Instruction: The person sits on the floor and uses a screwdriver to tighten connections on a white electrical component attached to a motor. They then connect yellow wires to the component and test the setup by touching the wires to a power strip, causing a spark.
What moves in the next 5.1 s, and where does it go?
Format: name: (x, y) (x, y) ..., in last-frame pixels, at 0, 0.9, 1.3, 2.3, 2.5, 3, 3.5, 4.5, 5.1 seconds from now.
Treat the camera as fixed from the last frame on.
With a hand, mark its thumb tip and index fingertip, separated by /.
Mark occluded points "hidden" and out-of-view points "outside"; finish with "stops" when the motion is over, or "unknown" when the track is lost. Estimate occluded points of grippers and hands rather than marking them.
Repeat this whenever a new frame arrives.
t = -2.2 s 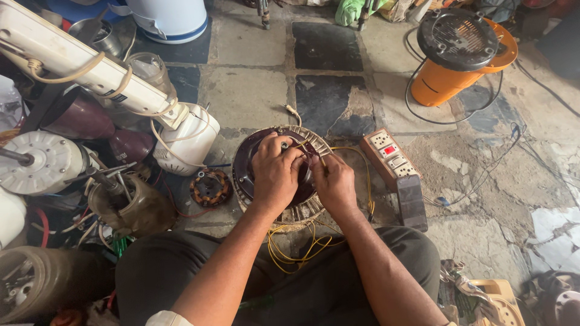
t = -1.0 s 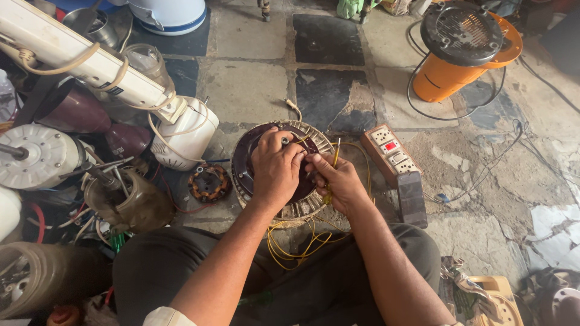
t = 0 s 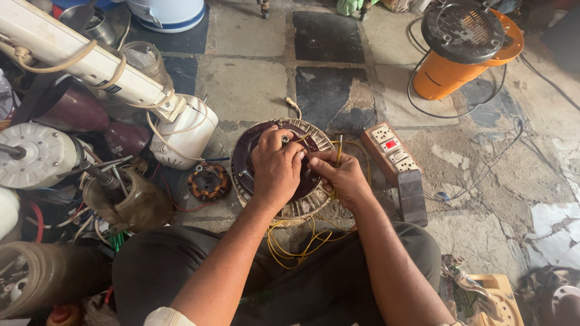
yellow tester screwdriver: (339, 161) (344, 154) hidden hidden (268, 285) (281, 286) (278, 286) stops
yellow test wire with plug: (302, 242) (302, 242) (302, 242) (298, 252) (306, 239) (277, 244) (267, 259) (270, 260) (253, 285)
left hand: (302, 154)/(299, 150) (289, 167)/(292, 144) (164, 244)/(164, 228) (259, 271)/(272, 259) (283, 261)/(291, 253) (273, 274)/(282, 266) (241, 248)/(240, 241) (227, 224)/(225, 213) (217, 256)/(236, 257)
right hand: (313, 160)/(311, 159) (325, 163)/(329, 153) (301, 241)/(300, 229) (265, 304)/(260, 292) (280, 296)/(276, 289) (284, 278)/(287, 259) (290, 293)/(280, 283) (290, 316)/(279, 306) (283, 316)/(270, 302)

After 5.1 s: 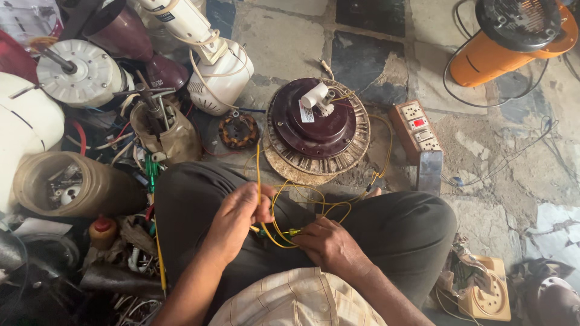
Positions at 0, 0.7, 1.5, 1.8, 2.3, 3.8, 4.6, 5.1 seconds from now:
yellow test wire with plug: (283, 217) (261, 233) (271, 204) (260, 200) (278, 212) (288, 204) (279, 191) (319, 191)
left hand: (251, 188)/(267, 193) (233, 179)/(244, 183) (255, 159)/(264, 164) (224, 135)/(228, 139) (227, 146)/(233, 150) (211, 162)/(218, 162) (243, 133)/(247, 137) (334, 135)/(335, 137)
right hand: (304, 251)/(294, 238) (255, 181)/(256, 181) (276, 227)/(278, 223) (355, 180)/(355, 172) (401, 120)/(403, 111) (420, 101)/(431, 108) (449, 80)/(444, 88) (332, 150)/(325, 150)

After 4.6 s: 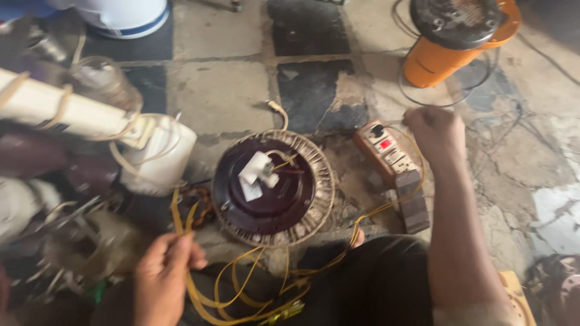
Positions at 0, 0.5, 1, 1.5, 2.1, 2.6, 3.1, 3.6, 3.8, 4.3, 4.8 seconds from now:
yellow test wire with plug: (249, 285) (295, 295) (298, 302) (302, 301) (303, 302) (302, 302) (300, 308) (281, 316) (281, 316) (280, 312) (279, 294)
maroon fan motor with white capacitor: (264, 181) (264, 181) (264, 181) (264, 181) (264, 181) (264, 181) (264, 181) (264, 181) (264, 181) (264, 181) (273, 190)
left hand: (187, 240)/(195, 239) (282, 237)/(286, 233) (282, 226)/(279, 220) (290, 223)/(286, 218) (287, 221)/(283, 216) (286, 222)/(281, 219) (255, 265)/(250, 257) (210, 260)/(208, 253) (207, 264)/(205, 257) (211, 260)/(207, 253) (255, 181)/(250, 177)
right hand: (403, 117)/(401, 124) (288, 247)/(280, 245) (352, 183)/(342, 181) (343, 185)/(334, 182) (340, 185)/(332, 182) (340, 186)/(333, 181) (350, 194)/(343, 199) (320, 210)/(319, 202) (319, 207)/(319, 199) (327, 202)/(323, 194) (337, 192)/(334, 178)

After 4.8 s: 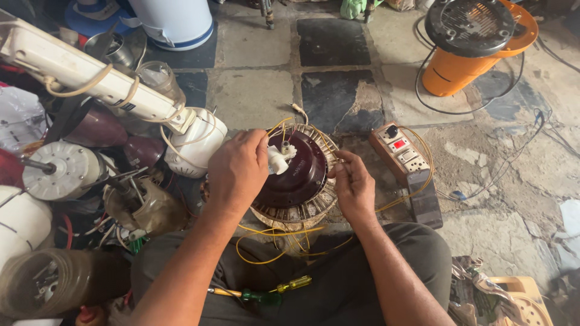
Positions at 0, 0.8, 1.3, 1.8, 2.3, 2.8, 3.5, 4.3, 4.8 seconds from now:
yellow test wire with plug: (281, 240) (286, 249) (287, 251) (278, 259) (274, 259) (276, 259) (284, 258) (270, 264) (273, 271)
left hand: (265, 139)/(262, 138) (280, 152)/(276, 151) (280, 154)/(277, 153) (220, 202)/(217, 198) (217, 209)/(214, 204) (216, 209)/(213, 205) (233, 204)/(242, 207) (204, 209)/(204, 210) (206, 206)/(208, 208)
right hand: (338, 166)/(337, 154) (339, 167)/(336, 158) (352, 179)/(349, 171) (333, 176)/(330, 169) (331, 177)/(326, 169) (324, 189)/(317, 182) (311, 208)/(312, 197) (381, 133)/(392, 112) (389, 130)/(397, 132)

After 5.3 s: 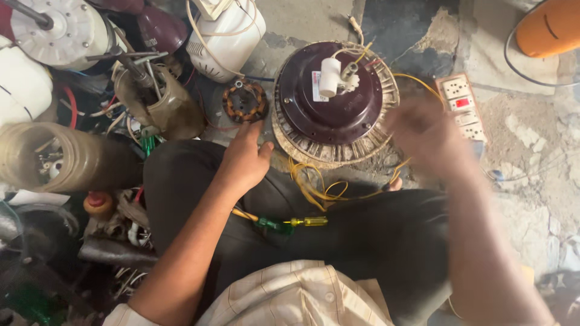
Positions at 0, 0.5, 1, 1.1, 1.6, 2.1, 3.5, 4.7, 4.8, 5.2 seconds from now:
yellow tester screwdriver: (308, 221) (299, 232) (390, 156) (420, 116) (386, 115) (375, 117) (388, 108) (365, 116) (364, 114) (373, 106)
maroon fan motor with white capacitor: (331, 90) (337, 110) (345, 113) (343, 112) (334, 104) (333, 104) (337, 110) stops
left hand: (270, 141)/(260, 118) (328, 126)/(325, 90) (338, 113)/(346, 85) (338, 114)/(348, 82) (359, 126)/(348, 116) (357, 121)/(347, 120) (370, 101)/(373, 93) (352, 114)/(359, 109) (354, 113)/(360, 102) (351, 110)/(348, 83)
right hand: (393, 132)/(392, 125) (314, 237)/(311, 229) (393, 173)/(387, 161) (407, 133)/(403, 135) (365, 117)/(366, 122) (359, 119)/(357, 106) (374, 103)/(368, 103) (358, 117)/(361, 101) (358, 116)/(362, 101) (359, 109)/(364, 98)

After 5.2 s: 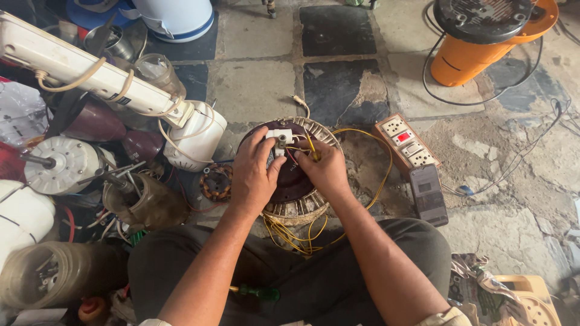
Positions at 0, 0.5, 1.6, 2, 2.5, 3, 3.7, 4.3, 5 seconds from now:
yellow tester screwdriver: (312, 149) (320, 164) (302, 153) (297, 154) (297, 157) (338, 147) (318, 168) stops
left hand: (284, 158)/(273, 139) (280, 159)/(273, 139) (275, 161)/(273, 140) (275, 161)/(273, 140) (274, 160)/(274, 139) (287, 152)/(280, 128) (296, 135)/(287, 126) stops
right hand: (297, 155)/(300, 145) (310, 156)/(308, 139) (290, 161)/(297, 151) (289, 158)/(295, 149) (291, 160)/(294, 150) (323, 146)/(328, 140) (317, 171)/(317, 161) stops

